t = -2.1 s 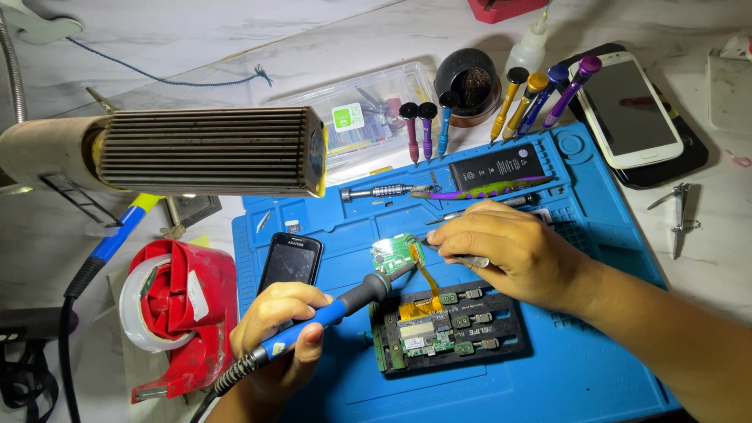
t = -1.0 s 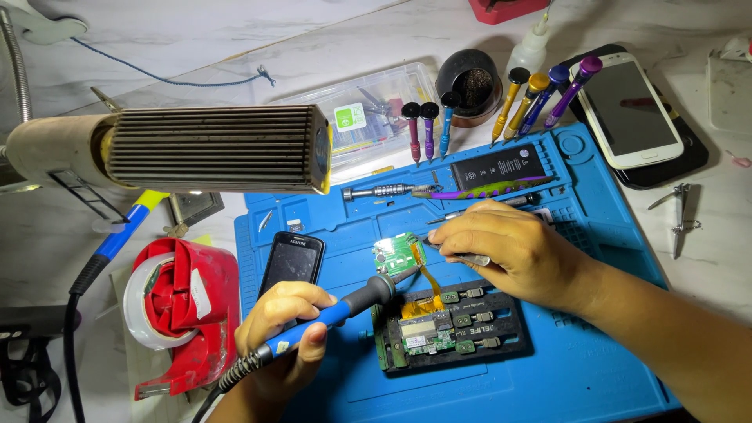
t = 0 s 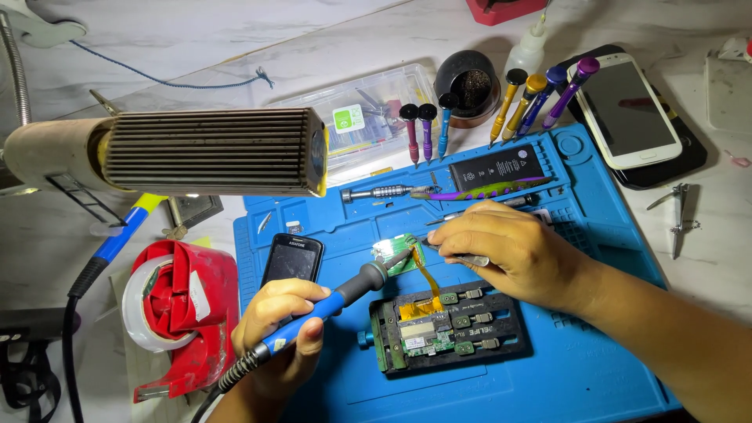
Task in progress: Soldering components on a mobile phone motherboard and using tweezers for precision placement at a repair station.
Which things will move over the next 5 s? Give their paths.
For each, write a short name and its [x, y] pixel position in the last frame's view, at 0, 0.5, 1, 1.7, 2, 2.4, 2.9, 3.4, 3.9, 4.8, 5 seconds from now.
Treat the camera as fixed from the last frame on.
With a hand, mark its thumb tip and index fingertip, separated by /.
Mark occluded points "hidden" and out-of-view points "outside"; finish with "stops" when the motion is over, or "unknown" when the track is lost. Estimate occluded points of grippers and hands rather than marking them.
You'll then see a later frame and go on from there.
blue and grey soldering iron: [318, 311] [319, 309] [319, 312] [320, 313] [319, 315] [320, 318] [320, 318] [321, 321] [322, 323] [300, 322] [288, 328]
metal tweezers: [462, 258] [462, 258] [461, 259] [462, 259] [462, 259] [462, 258] [462, 258] [462, 259] [462, 259] [456, 255] [450, 248]
left hand: [319, 320]/[309, 309] [321, 321]/[311, 306] [320, 322]/[311, 310] [322, 324]/[313, 312] [319, 325]/[312, 315] [322, 327]/[314, 317] [323, 328]/[315, 317] [325, 330]/[315, 320] [324, 331]/[316, 321] [309, 330]/[302, 312] [304, 334]/[300, 312]
right hand: [446, 261]/[439, 252] [446, 262]/[438, 251] [446, 262]/[438, 251] [445, 260]/[438, 252] [446, 261]/[439, 252] [446, 261]/[439, 252] [446, 262]/[438, 251] [446, 262]/[438, 251] [446, 262]/[438, 251] [460, 260]/[450, 258] [473, 279]/[463, 273]

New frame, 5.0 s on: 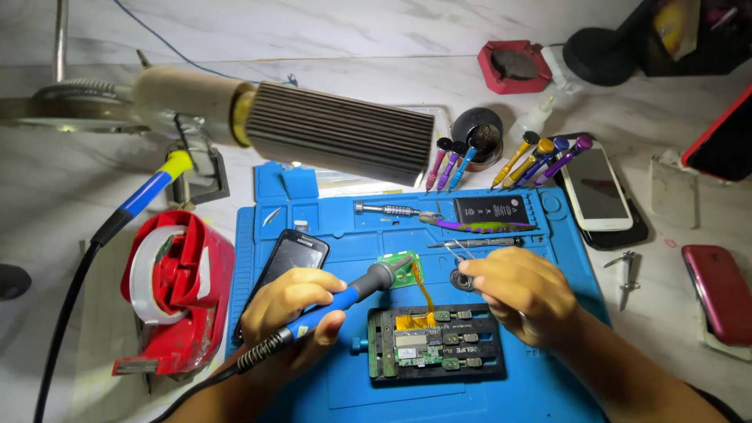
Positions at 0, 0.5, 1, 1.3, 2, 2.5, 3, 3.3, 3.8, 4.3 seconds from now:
blue and grey soldering iron: [322, 311] [340, 340] [338, 327] [336, 328] [345, 305] [336, 314] [337, 322] stops
metal tweezers: [472, 263] [553, 236] [552, 234] [551, 234] [550, 232] hidden hidden hidden hidden hidden
flat metal pry tool with red and white label: [489, 294] [489, 294] [489, 294] [489, 294] [489, 294] [496, 293] [498, 288] [499, 261] [527, 222] [478, 248]
left hand: [341, 318]/[331, 299] [352, 357]/[340, 335] [353, 353]/[341, 328] [348, 352]/[337, 326] [345, 352]/[337, 313] [343, 342]/[331, 311] [348, 346]/[339, 310] [347, 341]/[338, 307] [349, 336]/[339, 307] [353, 338]/[341, 309]
right hand: [488, 293]/[482, 287] [553, 236]/[549, 227] [463, 271]/[476, 270] [516, 240]/[522, 240] [535, 238]/[549, 237] [507, 321]/[513, 298] [516, 294]/[516, 298] [518, 259]/[522, 264] [520, 233]/[527, 212] [492, 237]/[488, 229]

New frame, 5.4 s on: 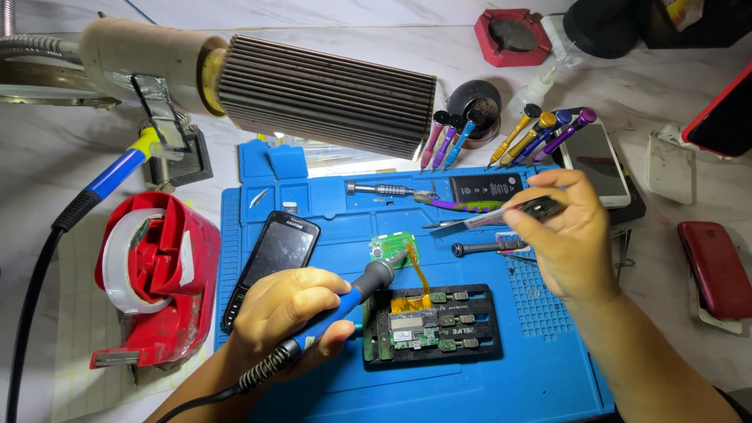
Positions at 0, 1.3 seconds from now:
flat metal pry tool with red and white label: [493, 217] [494, 197]
right hand: [511, 216]/[533, 184] [486, 196]/[484, 187]

